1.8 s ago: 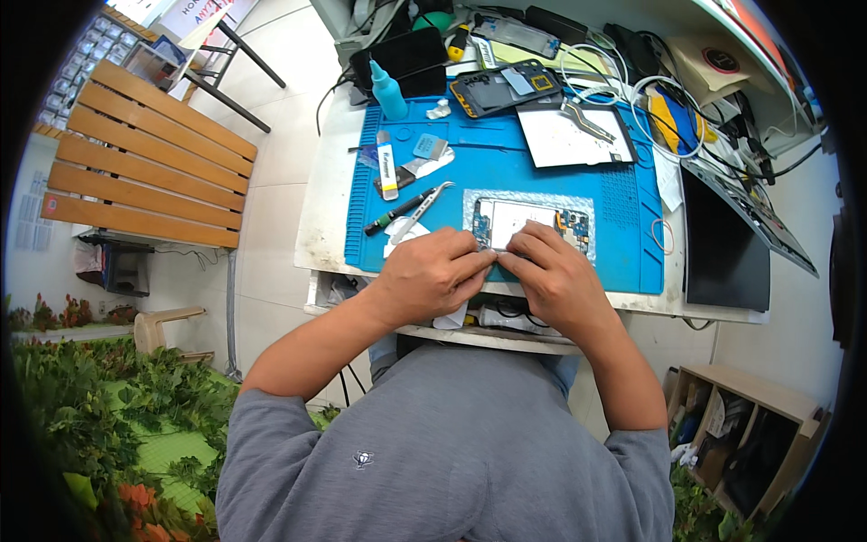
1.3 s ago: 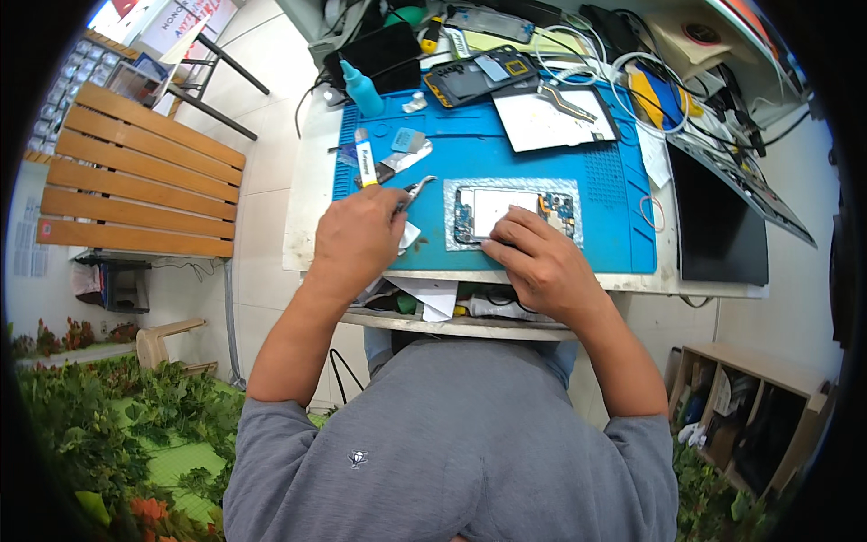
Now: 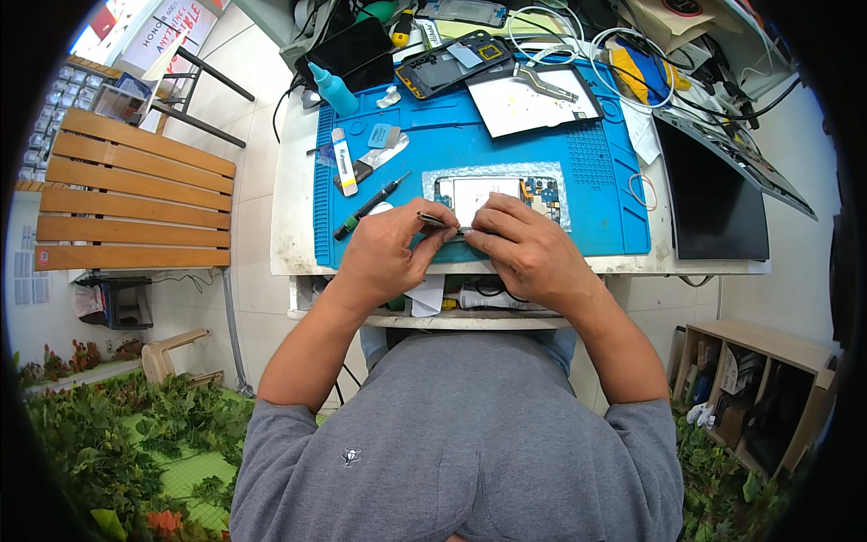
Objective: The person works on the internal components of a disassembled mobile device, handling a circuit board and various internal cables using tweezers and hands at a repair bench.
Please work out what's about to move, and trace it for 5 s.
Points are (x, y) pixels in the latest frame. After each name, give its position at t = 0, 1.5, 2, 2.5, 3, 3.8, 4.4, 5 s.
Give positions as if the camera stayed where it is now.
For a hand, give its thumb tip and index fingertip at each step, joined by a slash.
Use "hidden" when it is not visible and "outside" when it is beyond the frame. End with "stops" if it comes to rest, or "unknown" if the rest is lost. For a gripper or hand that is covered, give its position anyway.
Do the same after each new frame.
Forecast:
curved metal tweezers: (432, 220) (467, 217) (460, 218) (462, 211) (463, 213) (478, 210) (476, 210) (483, 212)
left hand: (445, 234)/(447, 223) (477, 232)/(478, 222) (470, 232)/(475, 223) (475, 229)/(476, 219) (477, 229)/(480, 218) (493, 232)/(494, 217) (498, 230)/(495, 214) (500, 228)/(500, 216)
right hand: (488, 251)/(473, 234) (506, 237)/(506, 225) (547, 241)/(554, 215) (545, 238)/(551, 227) (541, 243)/(541, 231) (541, 241)/(542, 229) (539, 243)/(535, 225) (540, 242)/(536, 224)

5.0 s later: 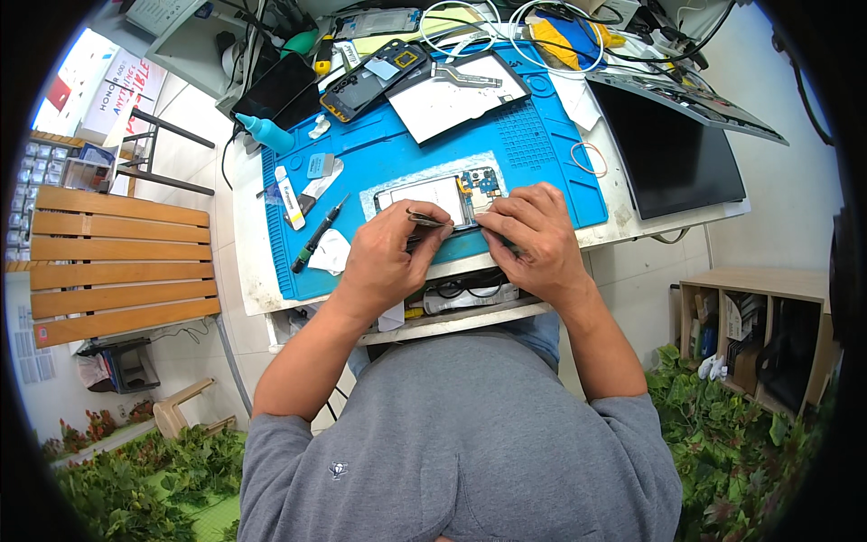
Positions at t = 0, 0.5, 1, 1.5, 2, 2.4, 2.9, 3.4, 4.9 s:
curved metal tweezers: (424, 218) (431, 217) (445, 218) (449, 215) (441, 217) (435, 198) (370, 232) (412, 251) (432, 246)
opened phone with exposed battery and circuit board: (439, 202) (438, 200) (439, 199) (438, 197) (437, 198) (443, 205) (442, 205) (427, 199) (421, 194)
left hand: (445, 230)/(441, 218) (451, 229)/(447, 217) (459, 228)/(458, 217) (464, 229)/(461, 214) (466, 230)/(459, 215) (440, 222)/(446, 205) (377, 241)/(381, 227) (422, 260)/(415, 250) (427, 259)/(428, 248)
right hand: (491, 235)/(481, 218) (490, 236)/(482, 219) (489, 237)/(483, 220) (489, 235)/(488, 221) (495, 244)/(485, 226) (491, 249)/(483, 231) (502, 221)/(472, 134) (477, 237)/(469, 167) (460, 266)/(456, 237)

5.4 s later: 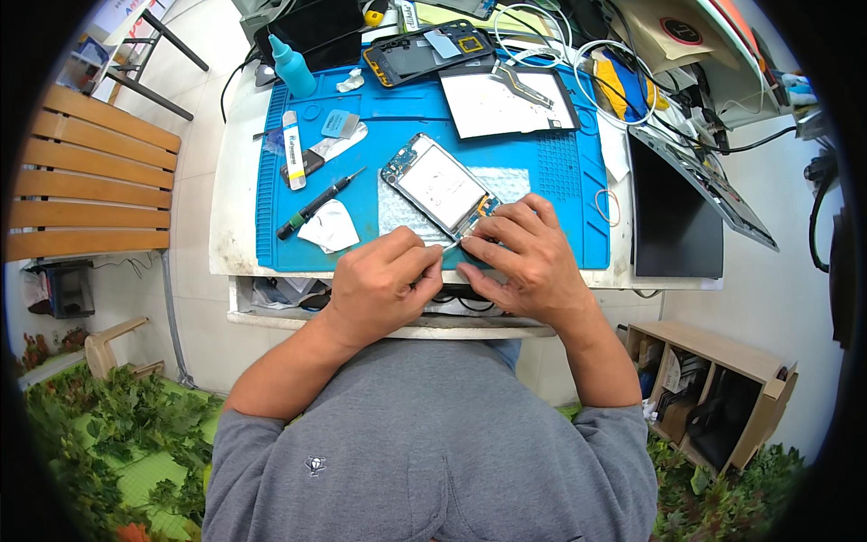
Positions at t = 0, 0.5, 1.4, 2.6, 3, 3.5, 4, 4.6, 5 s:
curved metal tweezers: (446, 248) (448, 249) (449, 248) (441, 270) (442, 270) (451, 255) (378, 249) (331, 180) (388, 139)
opened phone with exposed battery and circuit board: (442, 188) (442, 187) (442, 187) (443, 187) (441, 188) (440, 187) (445, 195) (457, 207) (471, 209)
left hand: (434, 262)/(439, 252) (437, 264)/(442, 254) (435, 263)/(440, 253) (426, 273)/(454, 247) (425, 270)/(453, 244) (435, 259)/(453, 240) (390, 255)/(405, 235) (332, 191)/(343, 159) (387, 147)/(395, 128)
right hand: (465, 268)/(469, 245) (470, 264)/(471, 244) (472, 264)/(475, 244) (469, 261)/(472, 245) (471, 261)/(469, 242) (471, 261)/(474, 243) (471, 266)/(478, 228) (499, 250)/(510, 163) (518, 233)/(525, 153)

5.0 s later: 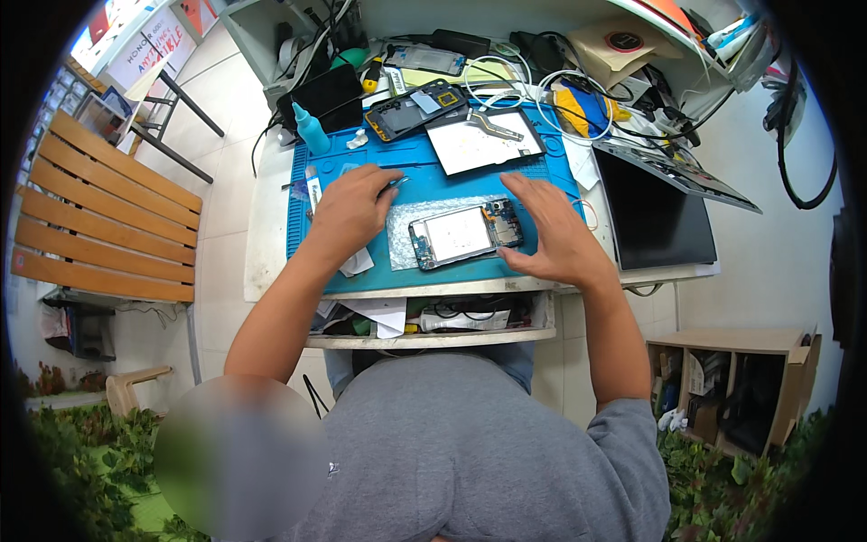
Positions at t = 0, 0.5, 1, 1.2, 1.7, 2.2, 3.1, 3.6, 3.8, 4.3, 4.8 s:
flat flex ribbon cable: (493, 129) (493, 129) (493, 129) (493, 129) (493, 129) (493, 129) (471, 166) (458, 267) (470, 261) (466, 247) (464, 242)
left hand: (393, 191)/(398, 176) (446, 265)/(458, 241) (447, 267)/(453, 247) (459, 268)/(478, 233) (483, 472)/(526, 438) (472, 104)/(495, 81) (433, 167)/(438, 160) (447, 285)/(456, 254) (453, 282)/(465, 268) (457, 254)/(470, 242) (445, 246)/(462, 235)
right hand: (509, 250)/(502, 180) (454, 307)/(477, 246) (450, 311)/(474, 248) (462, 304)/(491, 248) (486, 294)/(503, 257) (500, 287)/(517, 256) (518, 262)/(538, 228) (483, 257)/(476, 257) (490, 252)/(481, 252) (511, 253)/(524, 188) (499, 257)/(500, 188)

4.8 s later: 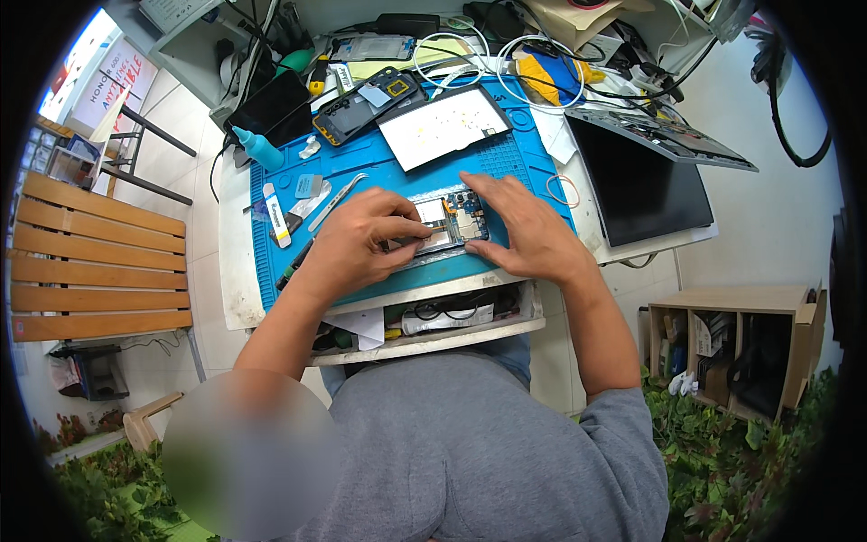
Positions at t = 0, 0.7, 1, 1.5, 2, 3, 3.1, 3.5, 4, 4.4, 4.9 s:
right hand: (473, 248)/(463, 175) (479, 264)/(471, 236) (470, 268)/(462, 238) (468, 270)/(462, 239) (466, 271)/(463, 238) (467, 270)/(465, 233) (465, 272)/(464, 237) (465, 272)/(465, 238) (465, 273)/(465, 239) (477, 268)/(475, 234) (462, 276)/(465, 240)

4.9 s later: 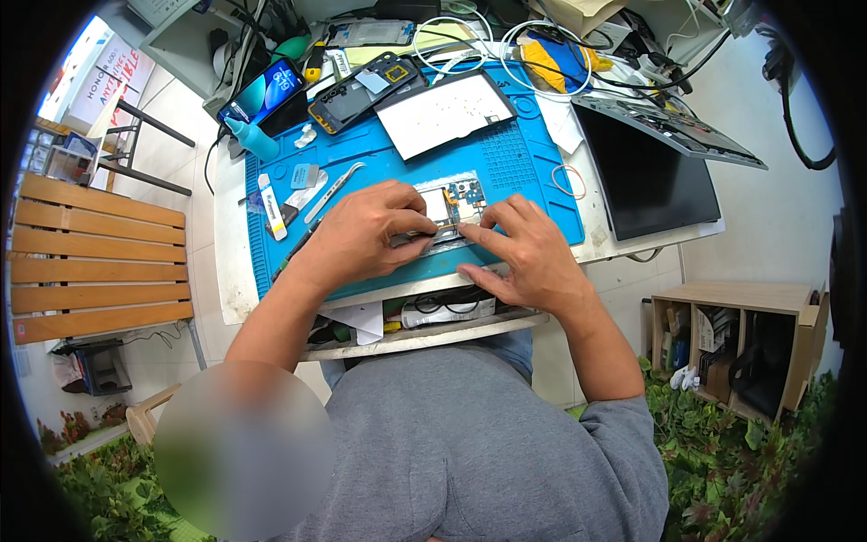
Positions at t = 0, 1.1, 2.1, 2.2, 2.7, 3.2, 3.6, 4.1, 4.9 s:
left hand: (422, 245)/(431, 231) (422, 244)/(429, 231) (432, 242)/(447, 223) (440, 239)/(451, 225) (441, 233)/(451, 221) (435, 238)/(451, 224) (438, 238)/(452, 222) (442, 239)/(445, 228) (429, 213)/(443, 199)

